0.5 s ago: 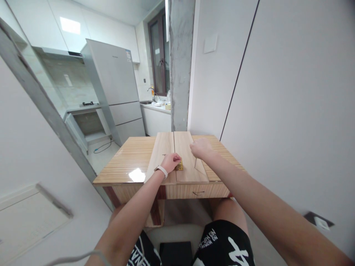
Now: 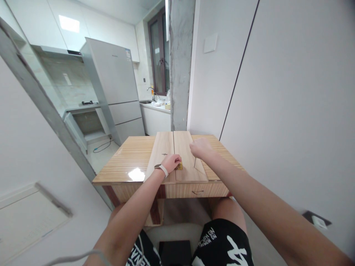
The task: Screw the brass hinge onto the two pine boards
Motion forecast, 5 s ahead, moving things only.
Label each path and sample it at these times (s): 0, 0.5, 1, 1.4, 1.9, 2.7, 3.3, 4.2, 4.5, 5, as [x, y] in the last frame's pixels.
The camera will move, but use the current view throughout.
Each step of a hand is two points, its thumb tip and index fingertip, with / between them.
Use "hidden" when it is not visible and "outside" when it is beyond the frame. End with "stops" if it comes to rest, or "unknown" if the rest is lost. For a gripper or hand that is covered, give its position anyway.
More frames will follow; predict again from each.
yellow and black screwdriver: [196, 158] [195, 157] [194, 157] [185, 151] [184, 151] stops
left hand: [179, 162]/[182, 163] [180, 163]/[184, 162] [180, 164]/[182, 160] [180, 164]/[181, 161] [180, 164]/[181, 161] [180, 164]/[181, 162] [180, 164]/[181, 162] [181, 164]/[181, 163] [181, 163]/[182, 163] [179, 173]/[173, 161]
right hand: [191, 151]/[193, 149] [190, 150]/[191, 150] [191, 156]/[193, 153] [185, 152]/[185, 149] [185, 152]/[183, 150] [183, 152]/[181, 150] [184, 151]/[181, 150] [177, 149]/[178, 143] [182, 147]/[178, 145] [179, 144]/[180, 145]

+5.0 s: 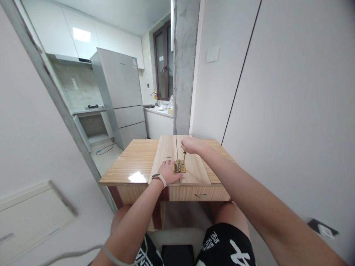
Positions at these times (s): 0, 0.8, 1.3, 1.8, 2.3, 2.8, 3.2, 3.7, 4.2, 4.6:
right hand: [183, 147]/[184, 148] [182, 149]/[184, 149] [185, 152]/[185, 152] [184, 154]/[181, 151] [181, 149]/[184, 150] [184, 154]/[182, 152] [181, 151]/[181, 148] [186, 152]/[183, 151] [179, 151]/[181, 148] [183, 153]/[180, 151]

